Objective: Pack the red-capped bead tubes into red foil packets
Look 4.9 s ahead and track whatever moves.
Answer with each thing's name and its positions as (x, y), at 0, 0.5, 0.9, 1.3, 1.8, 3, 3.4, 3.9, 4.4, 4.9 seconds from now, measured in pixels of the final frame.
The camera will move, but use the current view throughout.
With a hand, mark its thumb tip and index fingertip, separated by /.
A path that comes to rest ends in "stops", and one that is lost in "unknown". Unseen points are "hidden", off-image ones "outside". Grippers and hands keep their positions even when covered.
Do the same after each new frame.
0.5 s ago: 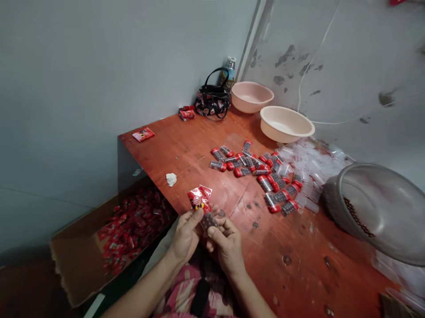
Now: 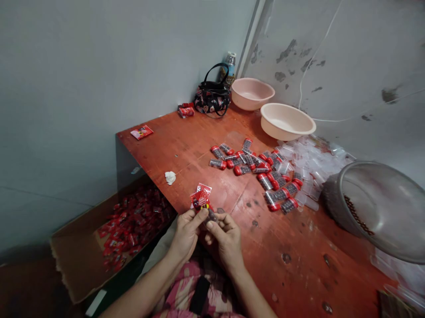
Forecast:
red foil packet: (201, 204) (191, 206) hidden hidden hidden hidden hidden hidden hidden hidden
red-capped bead tube: (207, 215) (194, 211) hidden hidden hidden hidden hidden hidden hidden hidden
red foil packet: (204, 191) (204, 191) (204, 191) (196, 194) (202, 189) (175, 183) (183, 187) (178, 190) (182, 191) (191, 188)
red-capped bead tube: (217, 163) (217, 163) (217, 163) (217, 163) (217, 163) (214, 163) (215, 175) (214, 179) (203, 204) (206, 202)
left hand: (207, 211)/(211, 214) (192, 213)/(197, 218) (163, 222)/(161, 208) (197, 200)/(198, 190) (198, 198)/(196, 182) (185, 191)/(187, 193) (192, 192)/(194, 194) (185, 191)/(185, 194) (191, 188)/(191, 188) (200, 192)/(200, 189)
right hand: (210, 222)/(212, 221) (196, 222)/(206, 214) (210, 206)/(207, 197) (210, 199)/(204, 189) (206, 186)/(208, 180) (215, 170)/(207, 166) (213, 179)/(223, 177) (213, 183)/(215, 190) (206, 213)/(204, 214) (207, 210)/(205, 211)

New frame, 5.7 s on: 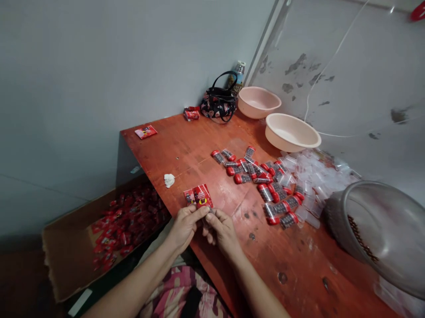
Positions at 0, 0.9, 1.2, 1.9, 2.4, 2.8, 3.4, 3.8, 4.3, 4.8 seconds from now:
red foil packet: (190, 196) (190, 196) (194, 204) (195, 202) (189, 199) (180, 196) (176, 196) (183, 200) (191, 197) (194, 195)
red-capped bead tube: hidden (233, 164) (233, 164) (233, 164) (233, 164) (229, 159) (199, 209) (198, 209) (201, 206) (202, 207)
left hand: (209, 208)/(212, 215) (165, 212)/(167, 203) (196, 203)/(197, 193) (191, 201)/(190, 207) (189, 202)/(185, 208) (184, 198)/(184, 199) (183, 191)/(183, 191) (191, 194)/(193, 196) (201, 204)/(205, 209) (201, 201)/(204, 206)
right hand: (208, 214)/(206, 223) (208, 215)/(209, 217) (206, 213)/(205, 217) (200, 196)/(205, 190) (234, 164)/(236, 163) (226, 158)/(231, 157) (199, 217)/(200, 216) (199, 217)/(201, 217) (201, 215)/(203, 215) (203, 216)/(204, 210)

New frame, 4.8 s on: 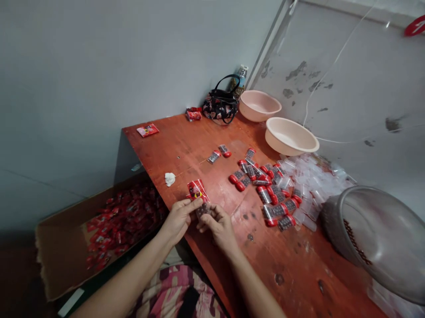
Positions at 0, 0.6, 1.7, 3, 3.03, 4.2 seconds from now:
red foil packet: (199, 193) (190, 193) (188, 199) (187, 199) (186, 199) (173, 191)
red-capped bead tube: (203, 206) (196, 208) (194, 217) (192, 213) (192, 213) (178, 203)
left hand: (202, 200)/(205, 205) (192, 200)/(198, 202) (194, 206)/(197, 207) (192, 204)/(194, 211) (192, 205)/(194, 211) (180, 195)/(184, 197)
right hand: (204, 215)/(204, 210) (203, 219)/(205, 216) (202, 228)/(203, 227) (198, 220)/(199, 219) (198, 219)/(200, 219) (198, 214)/(195, 221)

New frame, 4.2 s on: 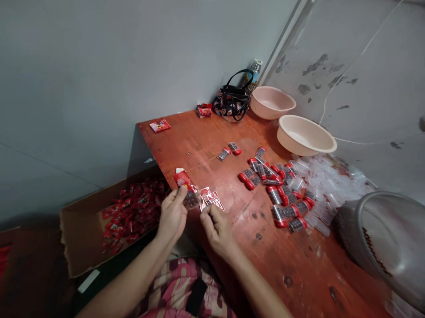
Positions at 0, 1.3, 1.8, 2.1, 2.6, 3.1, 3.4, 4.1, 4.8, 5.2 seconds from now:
red foil packet: (185, 185) (199, 195) hidden hidden hidden hidden hidden hidden hidden hidden
red-capped bead tube: (190, 198) (204, 202) hidden hidden hidden hidden hidden hidden hidden hidden
red foil packet: (210, 198) (210, 198) (210, 198) (215, 196) (229, 198) (219, 196) (214, 195) (214, 201) (223, 200) (224, 198)
red-capped bead tube: (252, 182) (252, 182) (252, 182) (252, 182) (252, 182) (253, 183) (243, 195) (219, 215) (221, 210) (221, 210)
left hand: (191, 190)/(195, 192) (206, 206)/(209, 212) (207, 214)/(206, 198) (213, 207)/(219, 200) (215, 204)/(215, 198) (211, 199)/(211, 203) (209, 198)/(210, 201) (210, 197)/(210, 200) (220, 206)/(221, 210) (221, 206)/(223, 209)
right hand: (208, 210)/(206, 216) (207, 206)/(213, 204) (229, 203)/(227, 206) (232, 202)/(230, 204) (223, 194)/(225, 189) (257, 185)/(250, 181) (246, 200)/(242, 197) (219, 225)/(219, 218) (222, 220)/(220, 219) (224, 216)/(223, 215)

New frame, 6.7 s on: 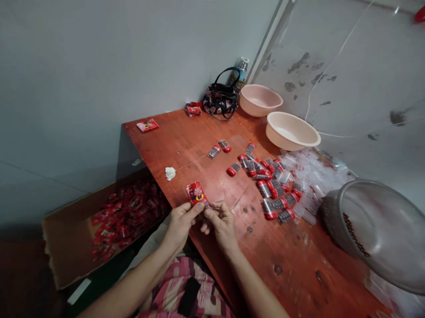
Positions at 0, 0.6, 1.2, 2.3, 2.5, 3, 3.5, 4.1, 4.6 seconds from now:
red foil packet: (197, 194) (196, 196) (132, 190) hidden hidden hidden hidden hidden hidden
red-capped bead tube: (203, 206) (202, 207) (134, 190) hidden hidden hidden hidden hidden hidden
red foil packet: (192, 192) (192, 192) (192, 192) (204, 194) (202, 193) (196, 192) (194, 192) (203, 195) (205, 193)
red-capped bead tube: (234, 169) (234, 169) (234, 169) (234, 169) (234, 169) (234, 169) (214, 212) (208, 210) (208, 209)
right hand: (208, 210)/(210, 207) (206, 217)/(208, 207) (211, 201)/(213, 198) (209, 192)/(211, 186) (209, 188)/(212, 181) (239, 170)/(233, 165) (216, 216)/(212, 219) (208, 218)/(206, 217) (211, 214)/(207, 217)

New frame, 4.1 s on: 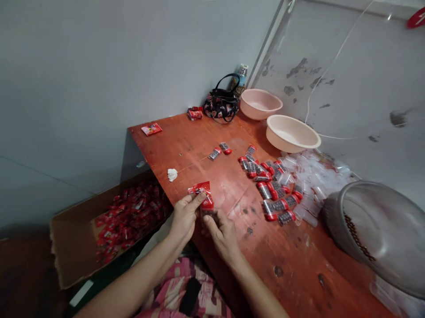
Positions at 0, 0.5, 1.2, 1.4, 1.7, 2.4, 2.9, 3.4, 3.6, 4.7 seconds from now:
red foil packet: (203, 194) (205, 192) (210, 203) (212, 203) (198, 189) (201, 190) (200, 192) (202, 192) (203, 190) hidden
red-capped bead tube: (208, 209) (208, 208) (209, 220) (209, 221) (204, 205) (209, 206) (208, 208) (208, 206) (208, 205) hidden
left hand: (205, 194)/(205, 196) (208, 201)/(210, 208) (212, 211)/(204, 220) (214, 213)/(208, 220) (204, 195)/(206, 198) (206, 198)/(208, 204) (206, 198)/(206, 204) (207, 202)/(208, 207) (206, 200)/(208, 207) (202, 205)/(202, 194)
right hand: (208, 217)/(206, 216) (211, 213)/(207, 216) (220, 195)/(218, 194) (216, 190)/(217, 195) (213, 206)/(214, 198) (212, 214)/(212, 211) (212, 216)/(211, 213) (212, 212)/(212, 213) stops

